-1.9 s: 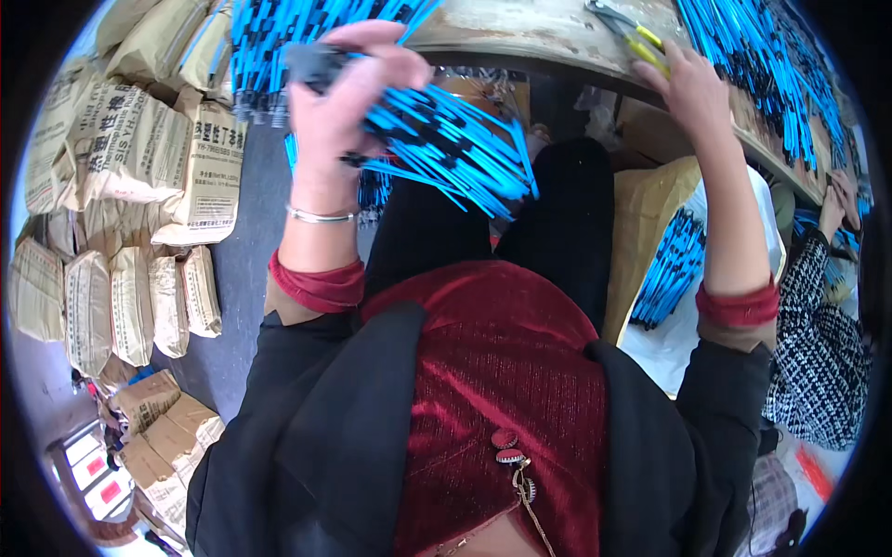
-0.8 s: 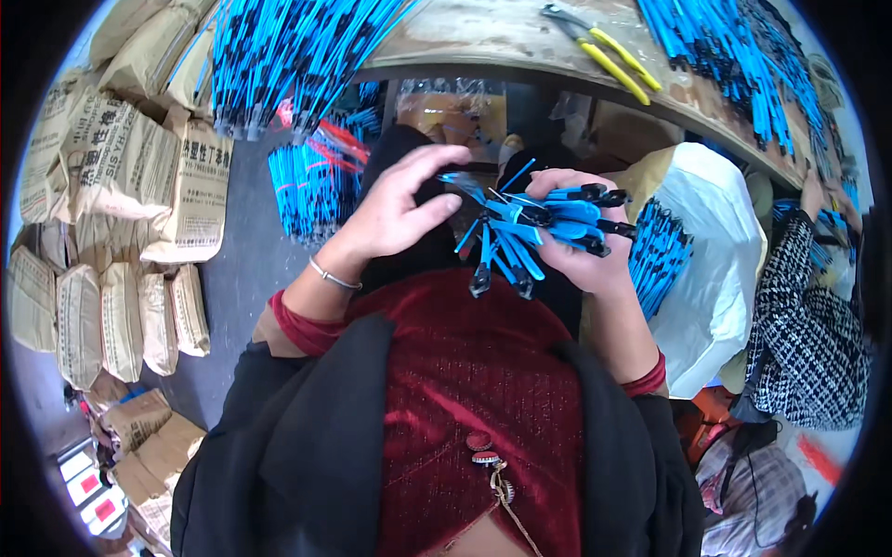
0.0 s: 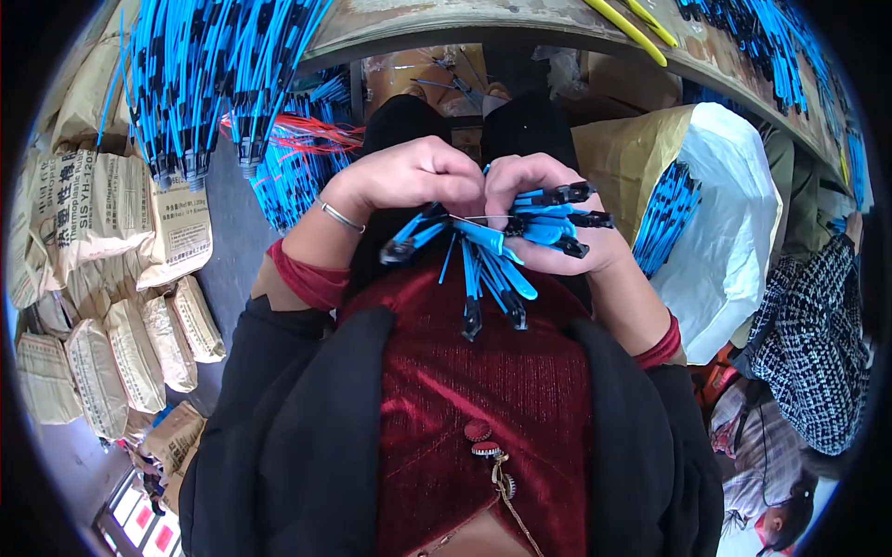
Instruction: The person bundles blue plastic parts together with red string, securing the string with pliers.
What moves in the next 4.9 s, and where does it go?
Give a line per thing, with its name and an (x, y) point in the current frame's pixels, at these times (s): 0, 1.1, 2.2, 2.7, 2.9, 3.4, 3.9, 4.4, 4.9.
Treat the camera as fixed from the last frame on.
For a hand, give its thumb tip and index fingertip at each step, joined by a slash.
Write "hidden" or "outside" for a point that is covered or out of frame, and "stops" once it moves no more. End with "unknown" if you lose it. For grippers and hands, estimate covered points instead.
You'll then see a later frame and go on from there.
small bunch of blue umbrella ribs: (495, 237) (522, 213) (505, 195) (501, 144) (495, 146) (471, 187) (476, 169) (452, 192) (463, 181)
left hand: (469, 211)/(482, 205) (475, 198)/(460, 199) (481, 186)/(485, 185) (489, 181)/(489, 139) (492, 186)/(488, 146) (464, 199)/(468, 174) (477, 172)/(475, 161) (436, 191)/(448, 172) (451, 199)/(460, 170)
right hand: (502, 244)/(491, 184) (512, 201)/(540, 154) (493, 175)/(521, 113) (489, 135)/(523, 93) (482, 158)/(515, 101) (496, 231)/(490, 153) (490, 179)/(524, 132) (499, 272)/(514, 132) (472, 209)/(482, 168)

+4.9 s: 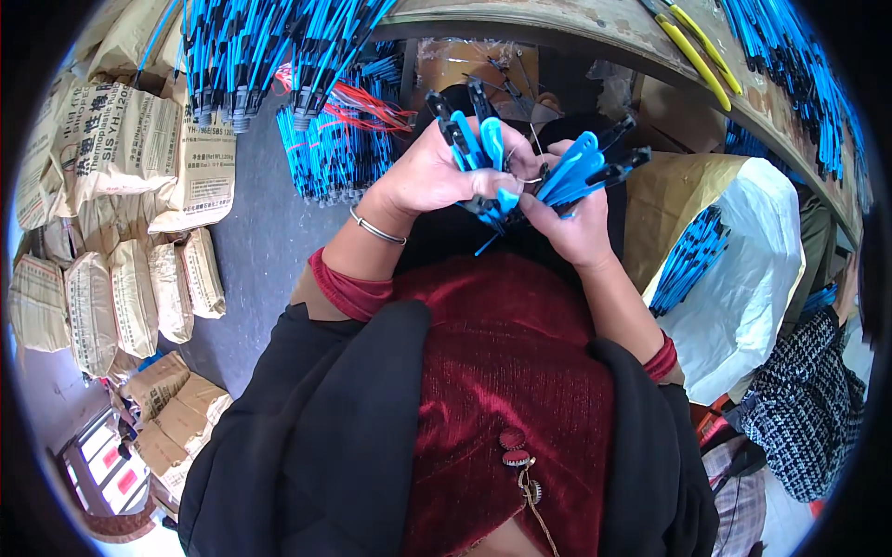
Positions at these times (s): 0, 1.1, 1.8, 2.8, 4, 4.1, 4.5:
small bunch of blue umbrella ribs: (521, 174) (586, 148) (556, 132) (508, 198) (507, 170) stops
gray plastic hub: hidden hidden hidden (511, 100) (510, 156) (510, 153) (499, 153)
left hand: (512, 187)/(523, 161) outside unknown
right hand: (521, 205)/(538, 165) (580, 167)/(588, 148) (551, 160)/(571, 140) (515, 221)/(533, 199) (499, 205)/(519, 160) (499, 201)/(521, 158) (496, 195)/(516, 160)

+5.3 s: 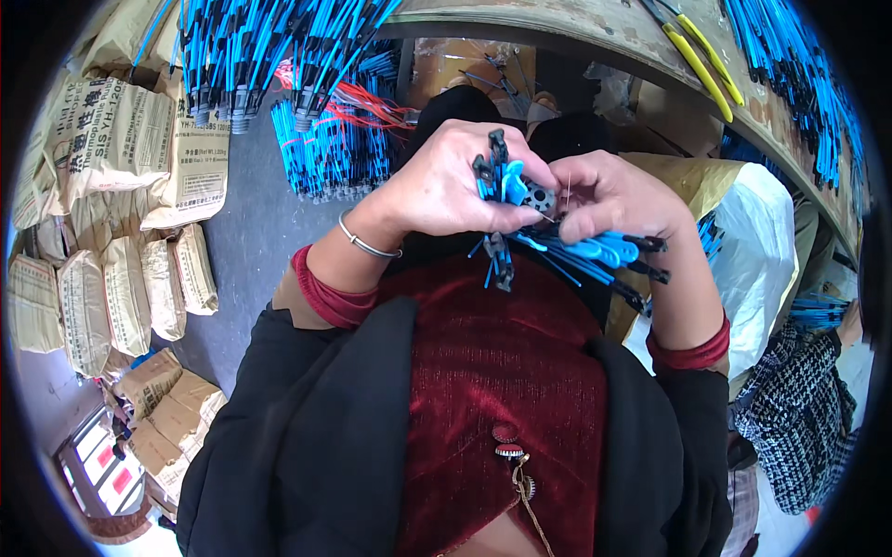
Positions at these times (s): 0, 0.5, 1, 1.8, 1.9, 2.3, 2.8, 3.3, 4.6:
small bunch of blue umbrella ribs: (546, 223) (553, 220) (558, 218) (555, 238) (552, 232) (520, 198) (524, 188) (524, 183) (528, 180)
gray plastic hub: (539, 199) (550, 193) (555, 198) (559, 218) (557, 213) (523, 188) (525, 179) stops
left hand: (528, 219)/(545, 188) (541, 215)/(555, 183) (553, 218)/(571, 175) (529, 199)/(573, 136) (525, 191)/(563, 126) (513, 208)/(497, 162) (529, 202)/(514, 159) (528, 198)/(503, 160) (539, 194)/(518, 161)
right hand: (555, 224)/(557, 216) (553, 219)/(565, 198) (553, 232)/(561, 198) (541, 253)/(513, 176) (540, 251)/(516, 172) (506, 212)/(528, 148) (515, 205)/(533, 139) (527, 203)/(540, 176) (537, 199)/(534, 175)

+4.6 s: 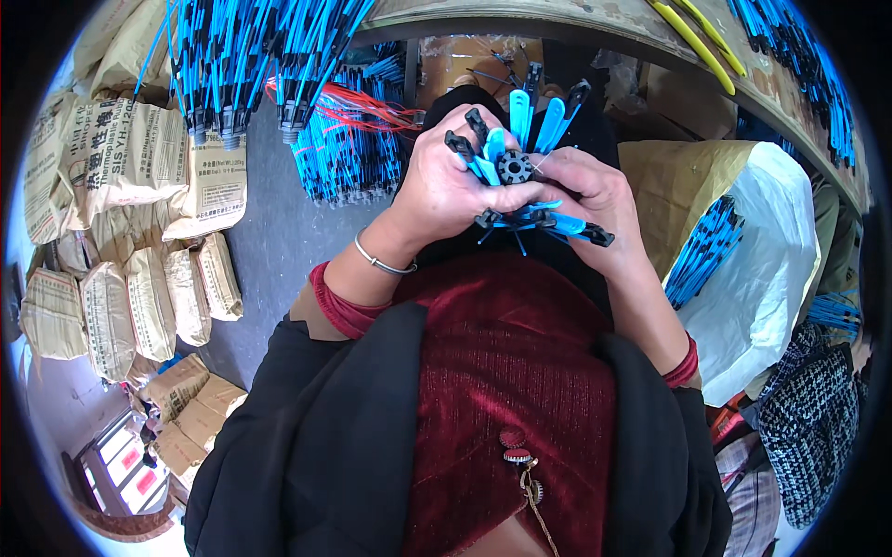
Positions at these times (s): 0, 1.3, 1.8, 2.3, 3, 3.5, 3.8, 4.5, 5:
yellow-handled pliers: (691, 28) (683, 5) (749, 172) (632, 215) (605, 225) (580, 253) (589, 260) (579, 254) (585, 213)
small bunch of blue umbrella ribs: (519, 174) (534, 197) (519, 186) (540, 192) (535, 180) (531, 197) (525, 199) (521, 185) (530, 170)
gray plastic hub: (514, 167) (522, 191) (506, 181) (530, 185) (528, 179) (520, 196) (515, 197) (510, 185) (522, 170)
left hand: (531, 188)/(506, 155) (544, 206)/(547, 184) (531, 217)/(524, 185) (554, 234)/(552, 186) (536, 220)/(541, 173) (533, 244)/(551, 198) (527, 240)/(545, 199) (532, 223)/(545, 182) (541, 212)/(542, 167)
right hand: (530, 193)/(525, 168) (714, 8)/outside (749, 188)/(715, 84) (645, 211)/(628, 202) (632, 238)/(620, 186) (583, 324)/(566, 252) (616, 340)/(588, 283) (604, 315)/(567, 267) (617, 258)/(601, 181)

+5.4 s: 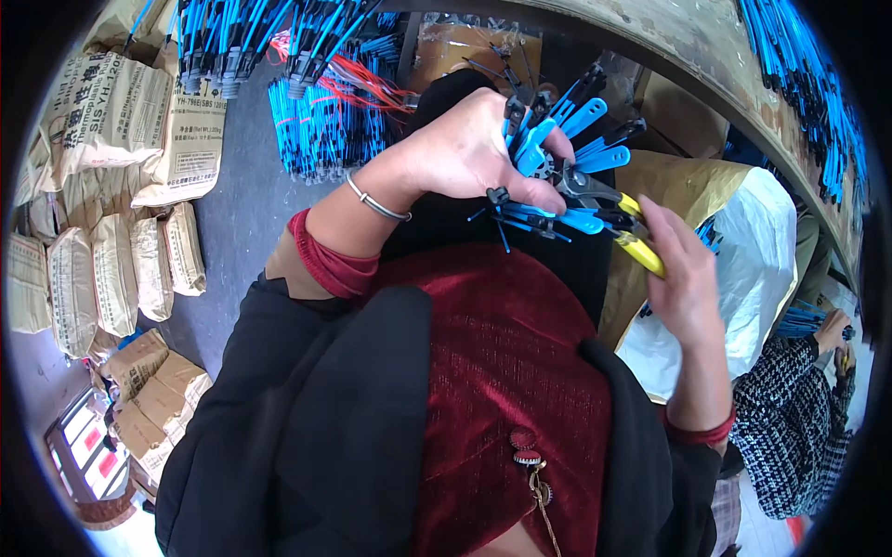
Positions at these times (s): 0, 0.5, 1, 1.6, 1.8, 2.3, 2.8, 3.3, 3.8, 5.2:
yellow-handled pliers: (610, 214) (585, 252) (600, 227) (596, 219) (599, 217) (600, 225) (607, 203) (721, 54) outside outside
small bunch of blue umbrella ribs: (544, 167) (541, 187) (542, 179) (555, 171) (555, 172) (554, 168) (546, 156) outside outside hidden
gray plastic hub: (539, 166) (535, 184) (536, 175) (546, 165) (545, 165) (541, 166) (531, 158) hidden hidden hidden
left hand: (550, 210)/(556, 168) (534, 230)/(558, 193) (544, 213)/(566, 174) (556, 205)/(564, 165) (558, 209)/(565, 167) (555, 212)/(558, 167) (550, 204)/(562, 161) unknown
right hand: (654, 253)/(648, 196) (594, 337)/(557, 262) (638, 262)/(630, 209) (611, 277)/(607, 198) (636, 263)/(620, 190) (617, 255)/(608, 203) (649, 255)/(635, 197) (739, 97)/(764, 65) (717, 1)/outside unknown

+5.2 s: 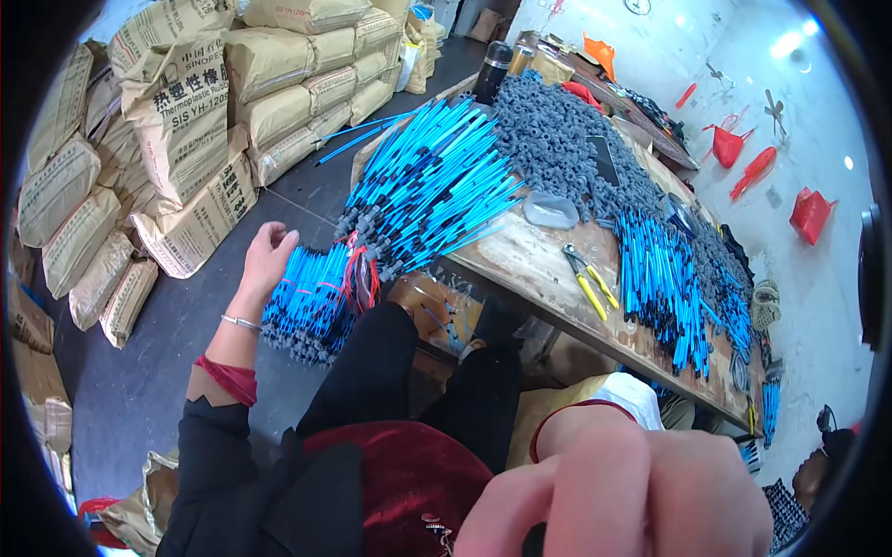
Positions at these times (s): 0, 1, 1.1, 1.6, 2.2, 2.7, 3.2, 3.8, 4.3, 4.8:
red string: hidden hidden hidden (378, 301) (215, 325) (424, 300) (419, 169) (432, 186) (454, 213) (448, 201)
large bundle of blue rib assemblies with gray hubs: (425, 188) (425, 188) (425, 188) (425, 188) (425, 188) (425, 188) (425, 188) (425, 188) (445, 220) (439, 222)
left hand: (294, 234)/(284, 229) (334, 348)/(331, 352) (335, 348)/(333, 352) (348, 313)/(347, 316) (65, 332)/(76, 336) (354, 279)/(387, 294) (362, 127)/(355, 139) (379, 132)/(374, 135) (406, 168)/(403, 185) (411, 182)/(422, 191)
right hand: (581, 472)/(577, 465) (387, 282)/(390, 277) (382, 282)/(386, 277) (400, 281)/(403, 275) (369, 348)/(365, 339) (505, 277)/(493, 288) (463, 199)/(448, 210) (486, 232)/(477, 239) (502, 247)/(493, 255) (484, 225)/(472, 224)

